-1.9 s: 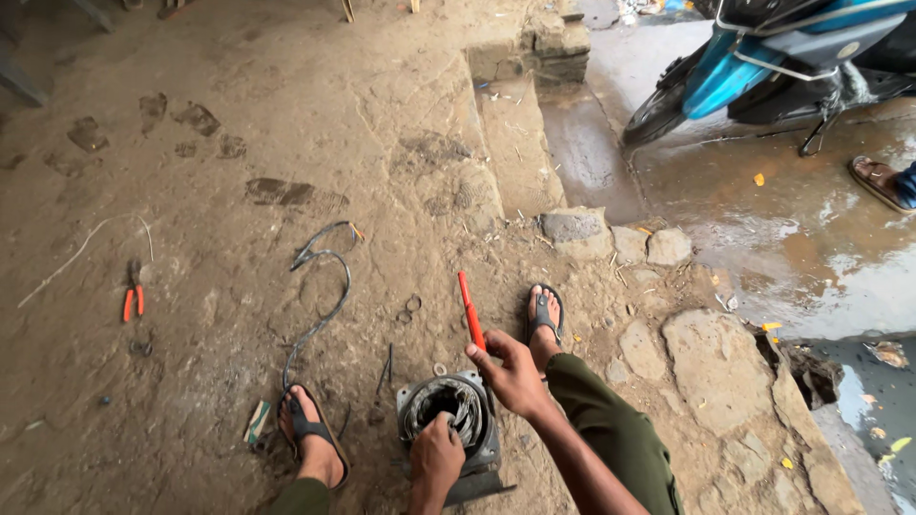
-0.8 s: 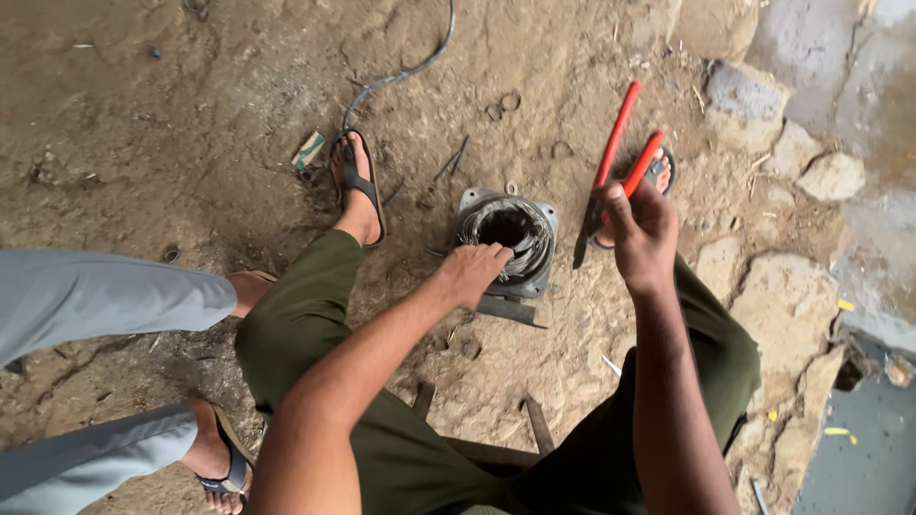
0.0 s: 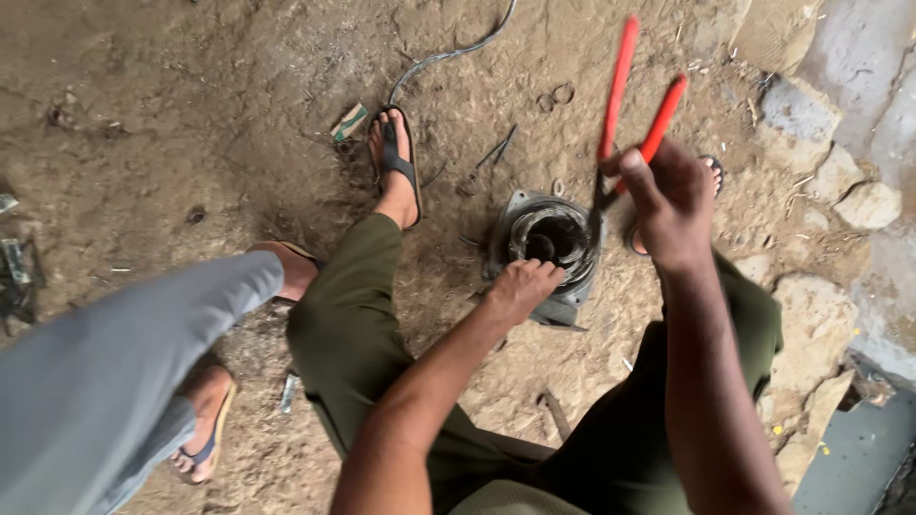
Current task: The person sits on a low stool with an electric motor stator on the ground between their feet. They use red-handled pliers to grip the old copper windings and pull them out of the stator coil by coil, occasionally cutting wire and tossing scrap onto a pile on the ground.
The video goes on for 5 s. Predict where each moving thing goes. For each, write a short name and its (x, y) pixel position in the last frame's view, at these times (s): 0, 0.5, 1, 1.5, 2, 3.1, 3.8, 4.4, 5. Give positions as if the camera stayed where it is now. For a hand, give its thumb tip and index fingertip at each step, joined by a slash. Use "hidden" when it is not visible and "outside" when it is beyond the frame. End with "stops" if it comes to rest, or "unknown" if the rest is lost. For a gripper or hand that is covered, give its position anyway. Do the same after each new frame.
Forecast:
large red-handled pliers: (618, 143) (591, 165) (739, 183) (695, 121) (688, 123) (730, 150) (666, 163) (654, 148) (640, 153)
left hand: (528, 296)/(553, 273) (524, 326)/(536, 305) (570, 308)/(574, 270) (566, 217)/(544, 218) (597, 240)/(575, 242) (631, 261)/(612, 249) (580, 267)/(559, 190) (592, 260)/(554, 177) (584, 255)/(556, 178)
right hand: (624, 159)/(615, 165) (589, 189)/(589, 186) (735, 200)/(726, 203) (745, 98)/(717, 122) (701, 126)/(682, 136) (731, 170)/(729, 171) (668, 176)/(665, 186) (659, 167)/(662, 175) (646, 163)/(644, 170)

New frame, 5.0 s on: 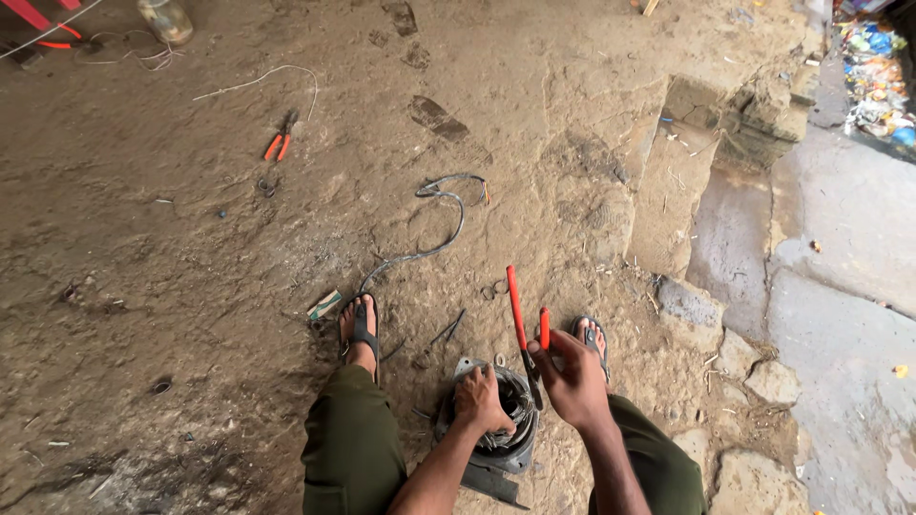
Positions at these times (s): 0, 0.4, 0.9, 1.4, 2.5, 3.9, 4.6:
large red-handled pliers: (528, 338) (532, 338) (531, 339) (529, 340) (534, 345) (506, 364) (510, 376)
left hand: (514, 434)/(485, 359) (512, 423)/(486, 369) (515, 439)/(489, 360) (498, 419)/(490, 384) (497, 419)/(485, 367) (500, 285)/(507, 286) (516, 312)/(520, 324)
right hand: (531, 346)/(535, 352) (536, 346)/(536, 355) (535, 348)/(533, 350) (537, 350)/(536, 347) (537, 355)/(535, 356) (508, 370)/(504, 370) (515, 361)/(509, 359)

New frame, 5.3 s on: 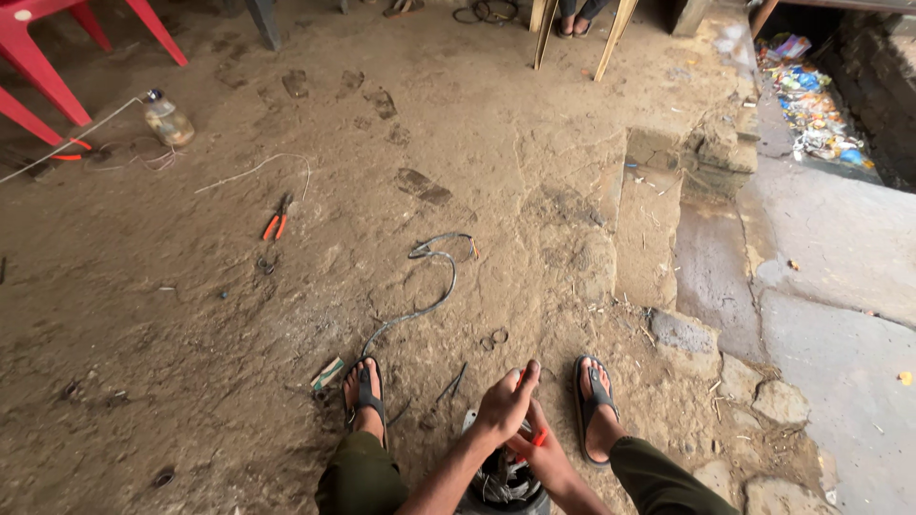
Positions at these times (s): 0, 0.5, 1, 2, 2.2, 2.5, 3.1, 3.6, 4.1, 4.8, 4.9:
left hand: (532, 365)/(528, 379) (529, 362)/(528, 375) (535, 366)/(524, 379) (536, 369)/(523, 380) (536, 369)/(523, 379) (536, 369)/(522, 378) (540, 370)/(526, 391) (551, 380)/(534, 395) stops
right hand: (504, 432)/(513, 395) (505, 433)/(519, 391) (506, 431)/(515, 394) (508, 427)/(516, 394) (508, 428)/(517, 394) (509, 429)/(517, 393) (511, 428)/(519, 392) (536, 444)/(532, 407) (523, 433)/(521, 401) stops

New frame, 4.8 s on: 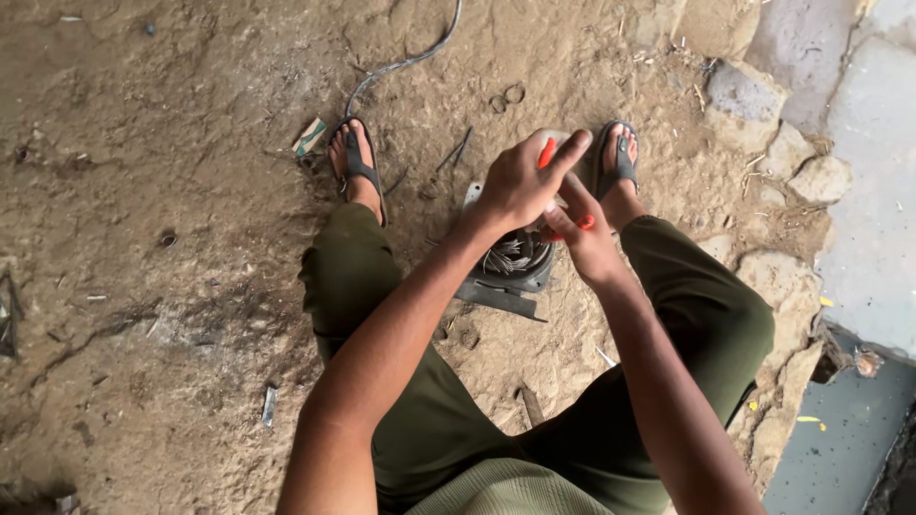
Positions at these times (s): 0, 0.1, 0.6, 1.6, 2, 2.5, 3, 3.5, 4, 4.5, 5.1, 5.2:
large red-handled pliers: (558, 205) (559, 205) (558, 205) (525, 200) (512, 192) (494, 169) (501, 168) hidden hidden hidden hidden hidden
left hand: (581, 144)/(563, 145) (583, 142)/(565, 143) (579, 146)/(561, 149) (553, 129)/(539, 150) (520, 130)/(517, 131) (519, 141)/(499, 128) (543, 150)/(507, 158) (573, 160)/(529, 139) (577, 155)/(548, 157) (591, 192)/(572, 148) (577, 158)/(547, 154) (585, 163)/(552, 151)
right hand: (545, 206)/(545, 170) (544, 203)/(543, 168) (545, 200)/(539, 173) (532, 194)/(544, 150) (482, 217)/(512, 151) (467, 214)/(491, 159) (473, 208)/(485, 172) (486, 209)/(492, 183) (494, 199)/(500, 170) (518, 202)/(528, 170) (499, 181)/(513, 146) (502, 184)/(515, 148)

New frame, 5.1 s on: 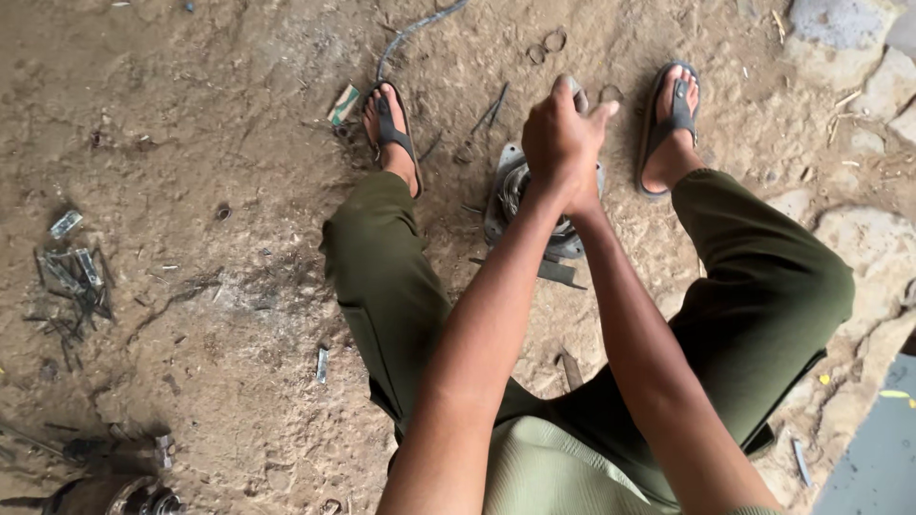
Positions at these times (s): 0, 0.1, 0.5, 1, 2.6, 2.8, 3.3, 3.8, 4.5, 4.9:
large red-handled pliers: hidden hidden hidden (614, 147) (667, 48) (680, 60) (657, 83) (677, 97) (692, 119) (676, 116)
left hand: (618, 105)/(583, 104) (626, 111)/(588, 100) (640, 114)/(599, 101) (574, 79)/(556, 75) unknown
right hand: (530, 137)/(545, 97) (532, 140)/(547, 99) (545, 139)/(561, 99) (599, 120)/(612, 99) (628, 40)/outside (634, 49)/outside (627, 81)/(652, 40) (656, 84)/(683, 42) (667, 99)/(695, 50) (651, 98)/(685, 49)

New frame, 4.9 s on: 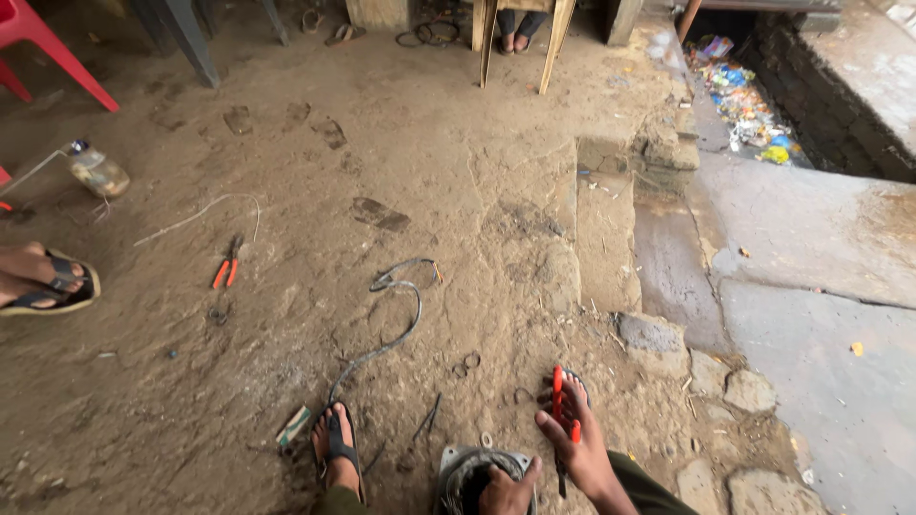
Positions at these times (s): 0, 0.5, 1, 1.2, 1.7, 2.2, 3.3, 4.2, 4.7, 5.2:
large red-handled pliers: (563, 428) (570, 433) (588, 452) (585, 450) (588, 448) (579, 448) (557, 439) (477, 430) (492, 430) (474, 422)
left hand: (544, 457)/(486, 467) (526, 487)/(488, 464) (469, 509)/(460, 512) (452, 513)/outside (449, 494)/(444, 498) (505, 475)/(472, 462) (512, 512)/(493, 495) (419, 372)/(413, 363) (454, 354)/(430, 347) unknown
right hand: (540, 417)/(552, 380) (551, 422)/(566, 386) (570, 443)/(577, 403) (571, 441)/(575, 401) (577, 442)/(581, 406) (568, 434)/(572, 396) (540, 427)/(544, 388) (469, 407)/(467, 379) (462, 428)/(464, 392) (477, 423)/(478, 397)

